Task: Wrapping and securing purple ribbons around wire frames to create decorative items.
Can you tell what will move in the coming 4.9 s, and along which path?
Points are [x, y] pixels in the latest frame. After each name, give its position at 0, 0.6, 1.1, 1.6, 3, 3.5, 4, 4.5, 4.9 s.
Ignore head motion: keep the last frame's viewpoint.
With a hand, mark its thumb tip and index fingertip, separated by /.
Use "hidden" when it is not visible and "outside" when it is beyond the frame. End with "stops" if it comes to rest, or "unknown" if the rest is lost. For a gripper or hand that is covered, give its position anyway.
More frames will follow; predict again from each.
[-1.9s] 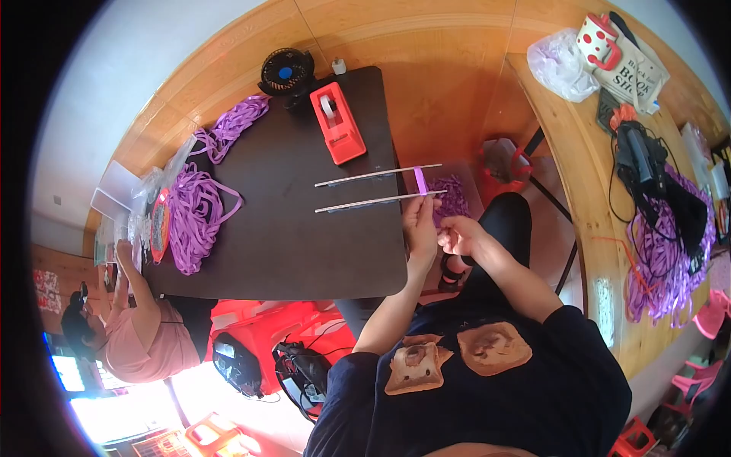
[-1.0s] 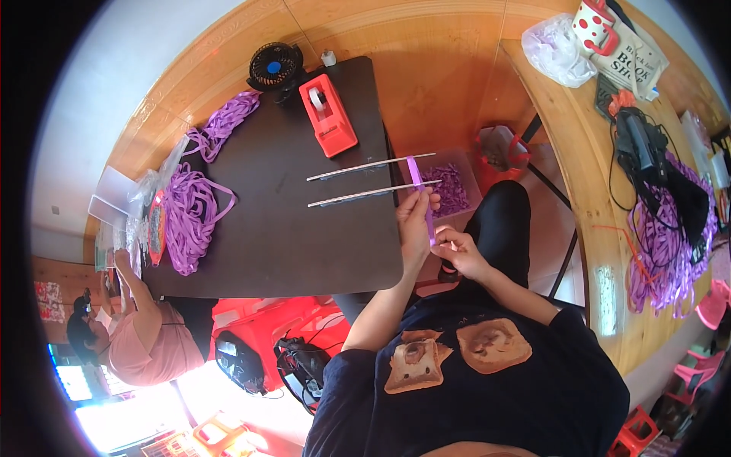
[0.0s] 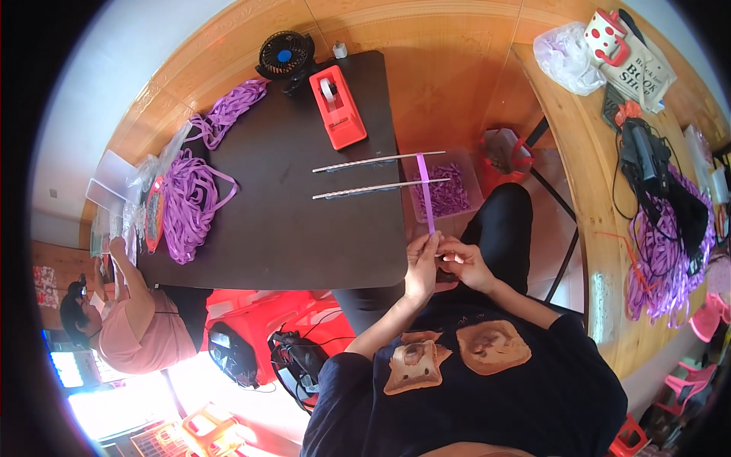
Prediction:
purple ribbon: [426, 192] [425, 193] [430, 195] [422, 148] [422, 169] stops
left hand: [434, 238]/[440, 234] [432, 247]/[440, 246] [438, 258]/[448, 255] [437, 201]/[430, 185] [421, 177]/[420, 168] [430, 190]/[429, 177] [402, 190]/[426, 185] [390, 182]/[429, 180] [386, 176]/[430, 181]
right hand: [442, 266]/[435, 256] [439, 230]/[430, 219] [435, 222]/[432, 214] [412, 135]/[421, 138] [427, 189]/[420, 184] [426, 192]/[418, 195] [426, 192]/[420, 194] [451, 169]/[449, 174] [348, 108]/[358, 117]

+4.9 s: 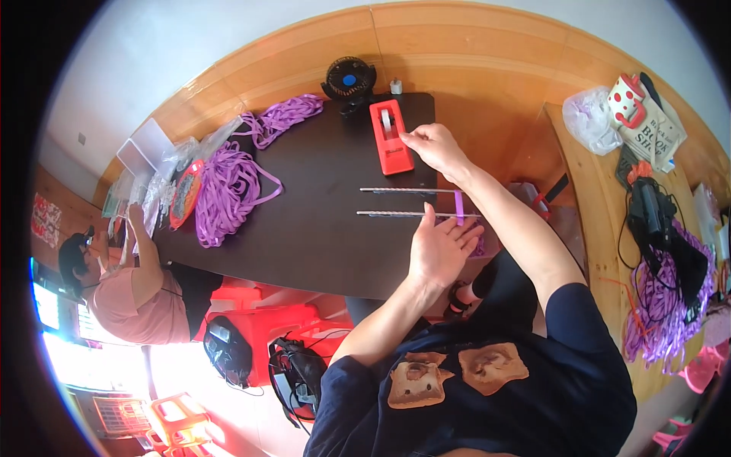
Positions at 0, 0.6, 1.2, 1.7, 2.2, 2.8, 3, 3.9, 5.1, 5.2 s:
piece of clear tape: hidden [396, 154] [418, 162] [460, 201] [459, 204] hidden hidden hidden hidden hidden
right hand: [402, 139]/[408, 149] [397, 156]/[400, 164] [424, 171]/[426, 174] [462, 202]/[474, 206] [461, 205]/[473, 206] [459, 203]/[468, 204] [453, 202]/[472, 204] [475, 199]/[470, 205] [465, 208]/[457, 208] [463, 207]/[456, 208]

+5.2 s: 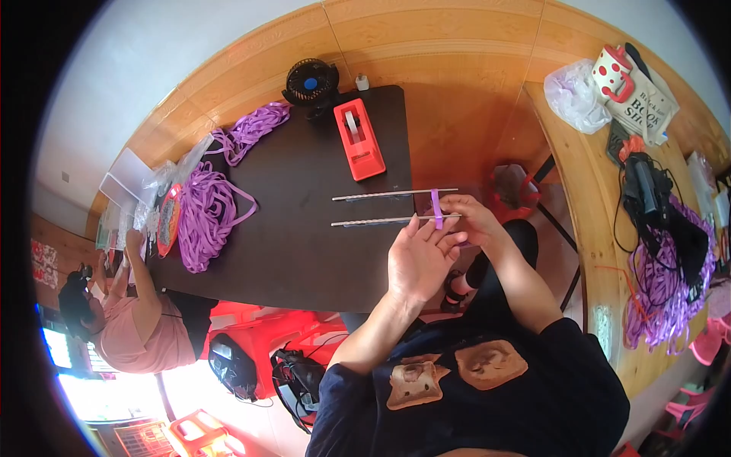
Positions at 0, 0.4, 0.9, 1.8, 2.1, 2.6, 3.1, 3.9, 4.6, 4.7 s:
right hand: [444, 204]/[437, 205] [450, 203]/[441, 205] [434, 200]/[439, 207] [442, 191]/[451, 151] [460, 190]/[447, 187] [455, 197]/[438, 196] [448, 209]/[444, 205] [457, 196]/[442, 197] [435, 206]/[428, 193] [434, 206]/[428, 193]

